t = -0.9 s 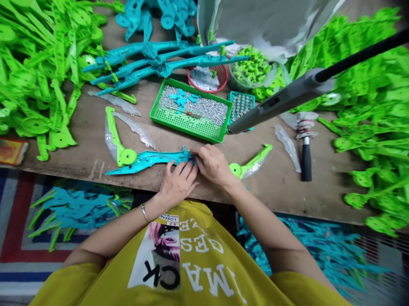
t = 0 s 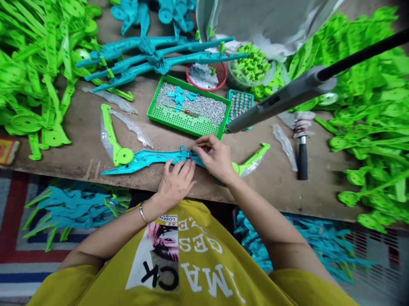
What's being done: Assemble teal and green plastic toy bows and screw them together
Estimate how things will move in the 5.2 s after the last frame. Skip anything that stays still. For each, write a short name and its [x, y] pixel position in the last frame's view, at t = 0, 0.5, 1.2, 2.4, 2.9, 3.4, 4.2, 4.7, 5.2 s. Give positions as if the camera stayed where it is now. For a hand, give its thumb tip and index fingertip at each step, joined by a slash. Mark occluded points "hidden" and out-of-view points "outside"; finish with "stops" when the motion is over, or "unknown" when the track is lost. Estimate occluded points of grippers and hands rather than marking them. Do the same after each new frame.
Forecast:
left hand: [194, 179]/[194, 162] [194, 179]/[194, 163] [194, 180]/[195, 163] [194, 179]/[194, 162] [192, 166]/[192, 158] [191, 155]/[188, 158] [189, 159]/[187, 159] [125, 62]/[132, 60] [135, 47]/[127, 42]
right hand: [196, 147]/[198, 144] [196, 155]/[190, 156] [196, 157]/[188, 159] [194, 149]/[193, 148] [193, 152]/[195, 149] [195, 153]/[200, 150] [193, 151]/[196, 151] stops

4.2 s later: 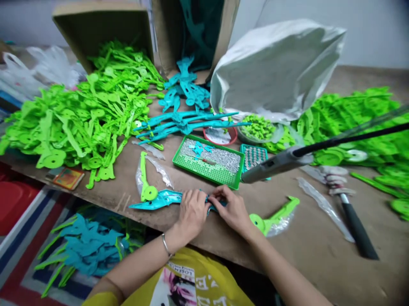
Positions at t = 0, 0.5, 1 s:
left hand: [208, 204]/[206, 204] [165, 129]/[169, 127] [172, 119]/[167, 116]

